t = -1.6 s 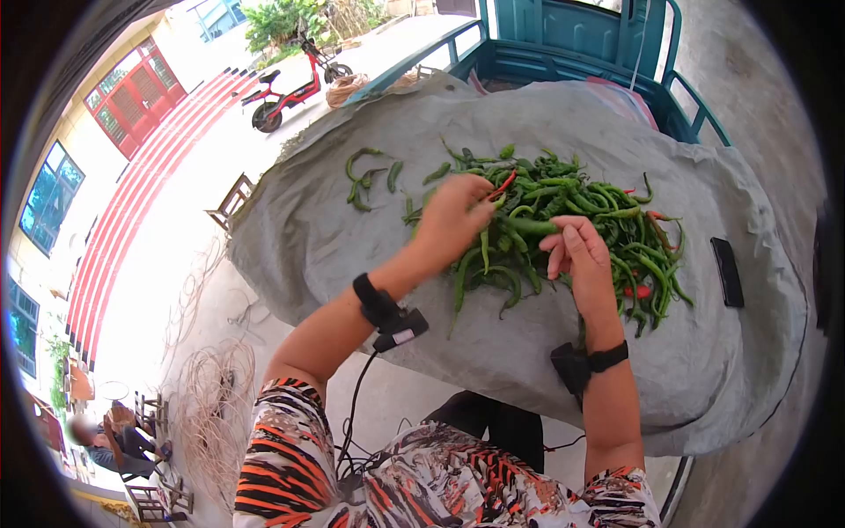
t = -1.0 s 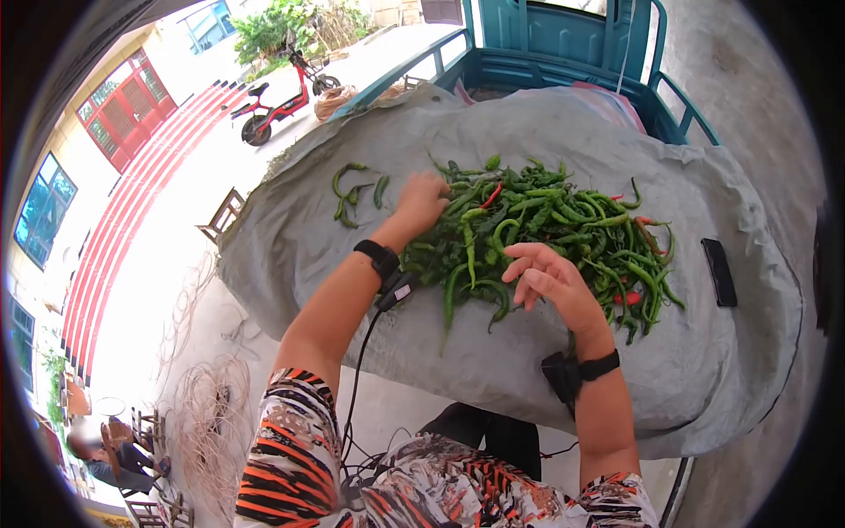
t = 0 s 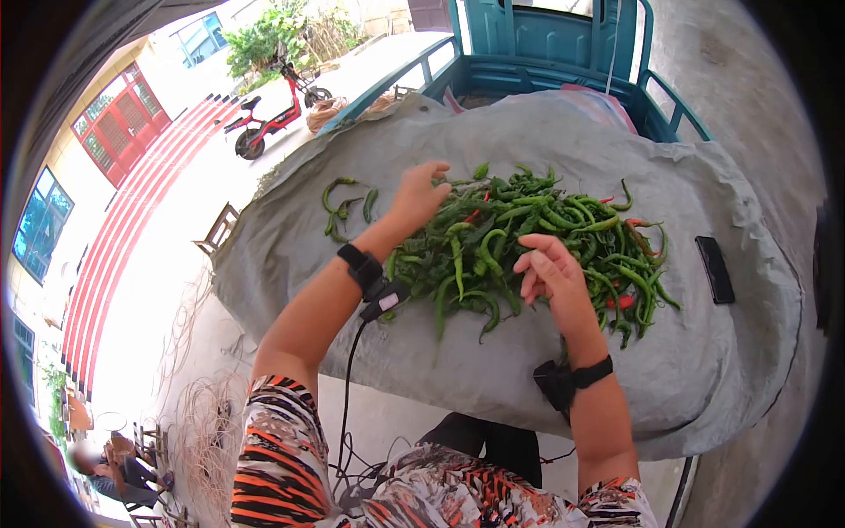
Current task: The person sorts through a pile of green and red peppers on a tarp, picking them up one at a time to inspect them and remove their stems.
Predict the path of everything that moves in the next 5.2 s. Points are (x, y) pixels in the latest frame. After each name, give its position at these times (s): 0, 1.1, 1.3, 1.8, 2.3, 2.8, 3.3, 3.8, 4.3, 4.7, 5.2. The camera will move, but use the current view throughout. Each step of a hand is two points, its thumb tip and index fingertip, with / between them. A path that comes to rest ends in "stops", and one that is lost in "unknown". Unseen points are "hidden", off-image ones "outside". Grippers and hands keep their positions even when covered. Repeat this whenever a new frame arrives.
small dark green pepper: hidden hidden (444, 184) (453, 225) (441, 223) (438, 226) (433, 219) (449, 228) hidden hidden hidden
smooth tapered green pepper: hidden hidden hidden hidden hidden hidden hidden hidden (460, 235) (442, 223) hidden
left hand: (450, 186)/(448, 166) (462, 188)/(457, 186) (450, 190)/(442, 182) (463, 232)/(456, 221) (449, 224)/(441, 218) (443, 239)/(440, 213) (438, 230)/(426, 214) (450, 241)/(446, 214) (445, 230)/(439, 215) (438, 225)/(435, 212) (388, 213)/(384, 197)
right hand: (535, 254)/(523, 242) (512, 278)/(499, 271) (510, 281)/(498, 275) (481, 252)/(487, 229) (464, 207)/(461, 209) (492, 200)/(486, 200) (491, 202)/(494, 188) (479, 210)/(471, 209) (483, 215)/(488, 190) (451, 240)/(453, 226) (486, 211)/(488, 193)

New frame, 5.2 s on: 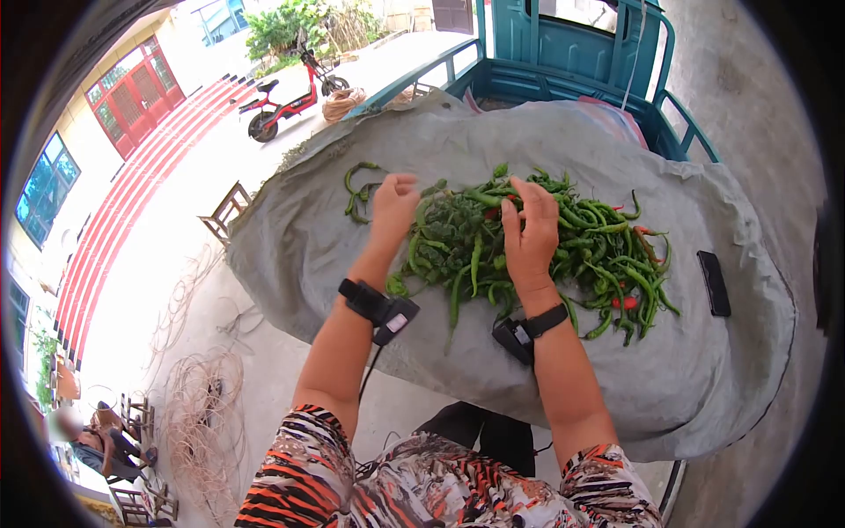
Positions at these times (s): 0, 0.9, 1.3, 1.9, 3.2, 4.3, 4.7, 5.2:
short stubby green pepper: (434, 189) (434, 189) (434, 189) (428, 151) hidden hidden hidden hidden
left hand: (414, 197)/(411, 181) (453, 202)/(457, 179) (429, 181)/(428, 177) (420, 175)/(423, 167) (412, 215)/(408, 203) (404, 226)/(390, 209) (431, 198)/(435, 185) (451, 197)/(454, 175)
right hand: (513, 200)/(516, 184) (492, 213)/(493, 195) (511, 206)/(516, 188) (506, 208)/(514, 186) (507, 207)/(505, 191) (498, 212)/(500, 195) (487, 218)/(493, 198) (503, 209)/(502, 195)

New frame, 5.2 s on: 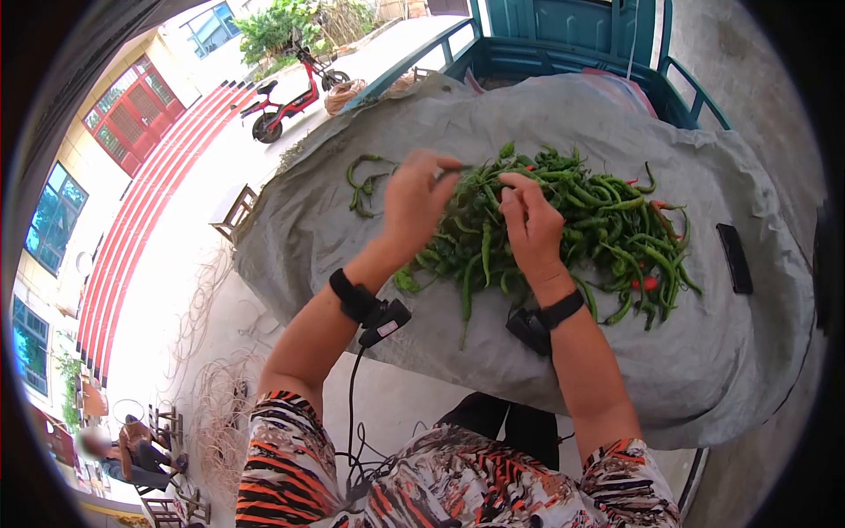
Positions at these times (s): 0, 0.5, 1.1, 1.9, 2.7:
short dark green pepper: hidden (415, 214) (463, 187) hidden hidden
small green pepper: hidden hidden hidden (416, 254) (438, 190)
left hand: (452, 184)/(452, 161) (410, 222)/(414, 205) (466, 185)/(466, 174) (417, 260)/(417, 239) (431, 214)/(419, 200)
right hand: (508, 193)/(506, 178) (511, 192)/(508, 180) (485, 208)/(490, 200) (510, 194)/(505, 184) (498, 200)/(501, 184)

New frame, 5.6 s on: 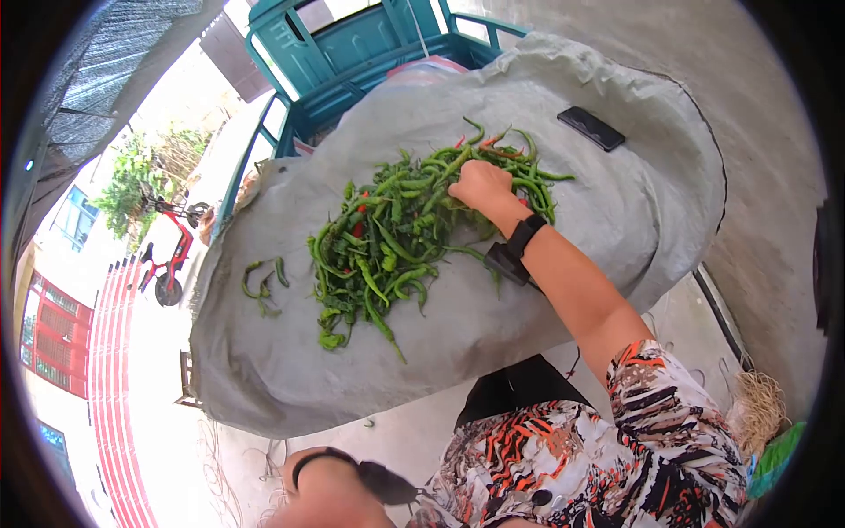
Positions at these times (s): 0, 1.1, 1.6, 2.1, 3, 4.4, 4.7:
curled green pepper: hidden hidden hidden (429, 142) (402, 201) hidden hidden
left hand: outside (352, 206)/(371, 207) (355, 221)/(343, 212) (396, 209)/(396, 199) (397, 209)/(396, 208) (323, 220)/(324, 216) (364, 245)/(366, 235)
right hand: (454, 183)/(474, 192) (416, 225)/(416, 218) (417, 196)/(411, 177) (437, 151)/(438, 139) (404, 194)/(402, 185) (422, 266)/(412, 249) (420, 273)/(407, 246)

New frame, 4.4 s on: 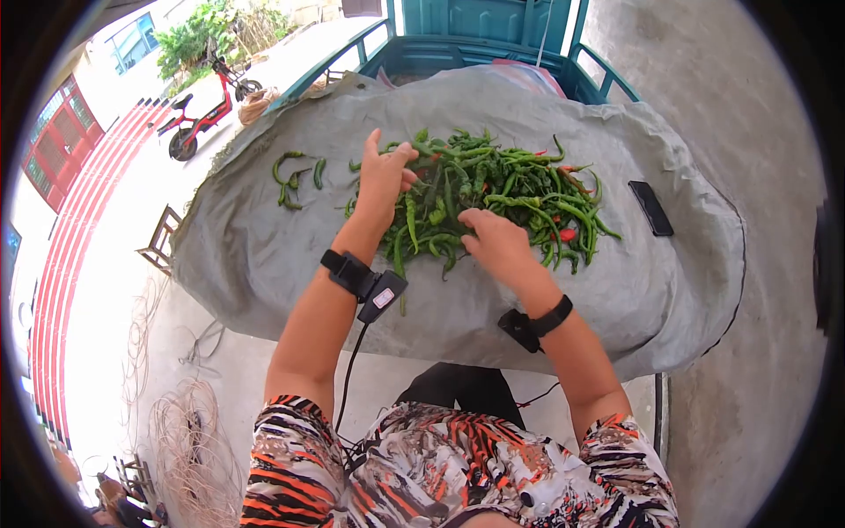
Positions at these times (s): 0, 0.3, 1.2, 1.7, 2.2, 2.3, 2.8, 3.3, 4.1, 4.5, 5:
left hand: (407, 144)/(406, 142) (430, 188)/(434, 181) (439, 208)/(439, 220) (443, 207)/(441, 190) (451, 185)/(447, 173) (423, 164)/(417, 154) (451, 201)/(442, 180) (395, 159)/(395, 156) (450, 182)/(451, 177) (451, 180)/(456, 181) (410, 148)/(387, 137)
right hand: (467, 237)/(466, 217) (460, 243)/(462, 213) (495, 181)/(492, 175) (476, 196)/(470, 181) (481, 181)/(477, 165) (487, 186)/(477, 168) (466, 183)/(455, 168) (470, 192)/(477, 160) (480, 176)/(477, 168) (478, 185)/(470, 177) (468, 232)/(460, 220)

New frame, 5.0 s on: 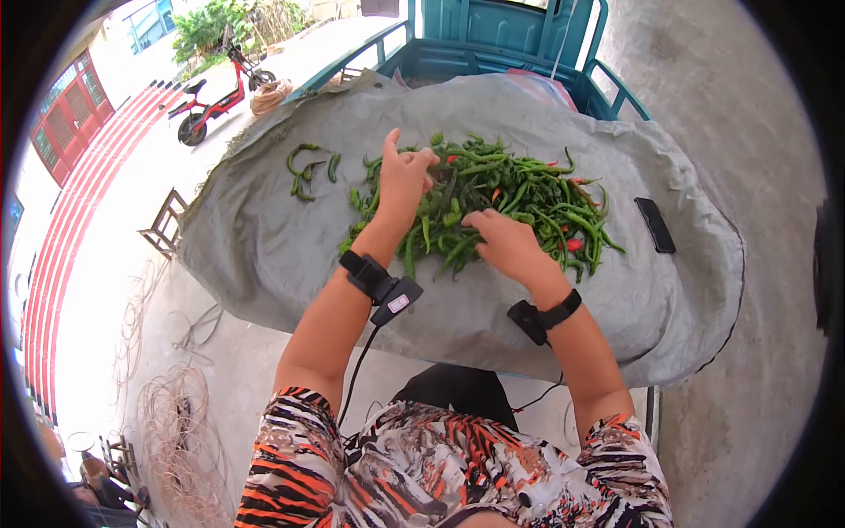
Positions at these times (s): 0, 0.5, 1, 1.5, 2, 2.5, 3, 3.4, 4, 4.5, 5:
wavy yellow-green pepper: hidden hidden hidden hidden (511, 194) (474, 159) stops
long curved green pepper: hidden hidden hidden hidden hidden hidden hidden (513, 216) (496, 139) (486, 125) (486, 125)
left hand: (430, 148)/(407, 135) (452, 206)/(453, 212) (427, 168)/(438, 186) (453, 172)/(433, 143) (482, 203)/(484, 197) (448, 157)/(444, 165) (474, 181)/(477, 151) (495, 213)/(500, 189) (447, 147)/(461, 156) (448, 126)/(446, 125) (517, 191)/(525, 183)
right hand: (479, 235)/(473, 223) (494, 202)/(491, 196) (516, 221)/(512, 197) (510, 223)/(505, 210) (525, 171)/(516, 161) (565, 214)/(572, 197) (577, 206)/(580, 195) (519, 214)/(519, 201) (531, 227)/(534, 215) (533, 263)/(533, 241) (567, 199)/(564, 195)

